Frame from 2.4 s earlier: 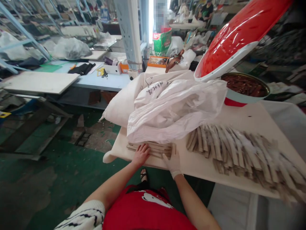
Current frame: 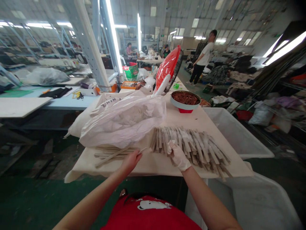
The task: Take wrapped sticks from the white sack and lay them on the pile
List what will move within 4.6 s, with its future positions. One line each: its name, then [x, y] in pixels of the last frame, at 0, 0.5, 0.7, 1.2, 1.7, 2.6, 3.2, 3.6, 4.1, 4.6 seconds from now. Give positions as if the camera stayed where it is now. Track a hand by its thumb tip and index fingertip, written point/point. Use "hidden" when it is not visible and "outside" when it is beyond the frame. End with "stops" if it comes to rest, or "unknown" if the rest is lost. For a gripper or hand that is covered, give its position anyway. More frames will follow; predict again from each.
beige stick: [138, 154] [151, 152] [154, 155] [156, 151] [157, 153] [157, 158] [153, 137] hidden hidden hidden
clear plastic sleeve: [170, 146] [165, 149] [167, 152] [169, 145] [169, 150] [171, 147] [155, 132] hidden hidden hidden
beige stick: hidden hidden hidden hidden hidden hidden hidden hidden [126, 145] [139, 133]
clear plastic sleeve: hidden hidden hidden hidden hidden hidden hidden hidden [131, 113] [146, 139]
left hand: [141, 155]/[141, 156] [155, 155]/[152, 160] [157, 157]/[154, 162] [158, 153]/[156, 156] [160, 160]/[156, 161] [162, 157]/[160, 158] [152, 141]/[153, 142] [142, 147]/[145, 148] [126, 146]/[129, 147] [145, 132]/[143, 136]
right hand: [169, 141]/[170, 147] [168, 143]/[167, 146] [169, 142]/[170, 146] [167, 145]/[165, 147] [166, 149]/[165, 152] [172, 144]/[162, 145] [170, 142]/[165, 141] [143, 117]/[142, 116] [131, 113]/[132, 116] [145, 153]/[146, 153]

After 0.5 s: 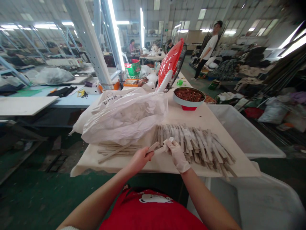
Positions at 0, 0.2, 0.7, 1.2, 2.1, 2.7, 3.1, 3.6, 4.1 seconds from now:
beige stick: [149, 150] [152, 153] [155, 149] [156, 151] [155, 156] [153, 135] hidden hidden hidden
clear plastic sleeve: [164, 147] [165, 150] [168, 144] [168, 148] [170, 145] [155, 131] hidden hidden hidden
beige stick: hidden hidden hidden hidden hidden hidden hidden [125, 143] [137, 131]
clear plastic sleeve: hidden hidden hidden hidden hidden hidden hidden [130, 111] [144, 137]
left hand: [153, 153]/[150, 158] [155, 155]/[152, 160] [156, 151]/[154, 154] [158, 158]/[154, 159] [161, 155]/[158, 157] [151, 139]/[153, 140] [142, 145]/[145, 146] [125, 144]/[128, 145] [143, 130]/[142, 134]
right hand: [166, 141]/[166, 144] [168, 141]/[169, 145] [166, 143]/[164, 145] [165, 148]/[164, 151] [171, 142]/[160, 143] [170, 140]/[165, 139] [142, 115]/[141, 114] [130, 111]/[132, 114] [142, 151]/[144, 151]

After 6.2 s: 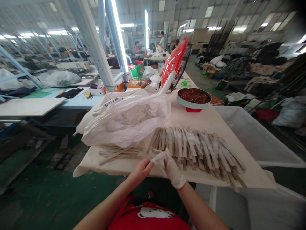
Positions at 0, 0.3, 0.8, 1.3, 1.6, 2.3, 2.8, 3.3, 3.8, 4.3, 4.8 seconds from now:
beige stick: [154, 160] [165, 154] hidden hidden hidden hidden hidden hidden hidden hidden hidden
clear plastic sleeve: [160, 158] [171, 149] hidden hidden hidden hidden hidden hidden hidden hidden hidden
beige stick: [114, 156] [114, 156] [114, 156] [114, 156] [114, 156] [114, 156] [111, 160] [143, 156] [149, 158] [148, 163] [151, 165]
clear plastic sleeve: hidden hidden hidden hidden [132, 115] [146, 153] [151, 154] [151, 148] [158, 147] [155, 152] [155, 161]
left hand: [153, 163]/[150, 169] [159, 161]/[157, 167] unknown
right hand: [165, 148]/[157, 155] [163, 151]/[158, 155] [156, 136]/[155, 136] unknown

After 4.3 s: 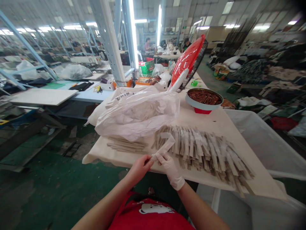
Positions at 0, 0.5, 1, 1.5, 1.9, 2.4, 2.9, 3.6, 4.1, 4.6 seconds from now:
beige stick: [154, 157] [157, 159] [157, 157] [156, 138] hidden hidden hidden hidden hidden hidden
clear plastic sleeve: [165, 146] [165, 153] [162, 148] [153, 130] hidden hidden hidden hidden hidden hidden
beige stick: hidden hidden hidden hidden hidden hidden hidden hidden [124, 149] [145, 151]
clear plastic sleeve: hidden hidden hidden hidden hidden [145, 117] [157, 133] [152, 157] [154, 151] [155, 149]
left hand: [153, 162]/[153, 164] [153, 161]/[152, 167] [157, 152]/[156, 158] [155, 139]/[156, 137] [136, 143]/[139, 144] [142, 129]/[137, 121] [155, 138]/[155, 142] [126, 149]/[128, 149] [124, 149]/[128, 149] [146, 153]/[147, 158]
right hand: [159, 152]/[157, 154] [175, 142]/[163, 143] [172, 143]/[163, 144] [156, 120]/[155, 119] [145, 107]/[145, 108] [146, 118]/[148, 121] [159, 139]/[158, 139] [151, 156]/[151, 155] [153, 150]/[155, 151] [156, 146]/[158, 150]

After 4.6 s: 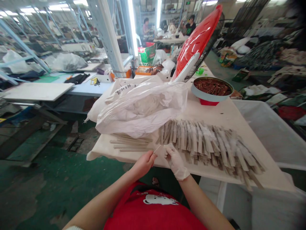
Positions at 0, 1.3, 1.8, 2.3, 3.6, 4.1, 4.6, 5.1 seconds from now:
beige stick: [154, 152] [165, 154] [168, 144] hidden hidden hidden hidden hidden
clear plastic sleeve: [165, 149] [177, 143] [173, 138] hidden hidden hidden hidden hidden
clear plastic sleeve: hidden hidden hidden hidden [161, 142] [165, 167] [166, 161] [173, 147]
left hand: [156, 155]/[156, 160] [159, 161]/[157, 166] [165, 148]/[166, 155] [162, 140]/[164, 137] [164, 146]/[162, 149] [161, 161]/[166, 162] [147, 157]/[149, 152] [140, 150]/[141, 150]
right hand: [166, 147]/[168, 150] [177, 146]/[165, 145] [179, 144]/[172, 142] [158, 110]/[157, 108] [160, 162]/[158, 166] [171, 167]/[164, 177] [162, 167]/[160, 172] [169, 146]/[169, 153]

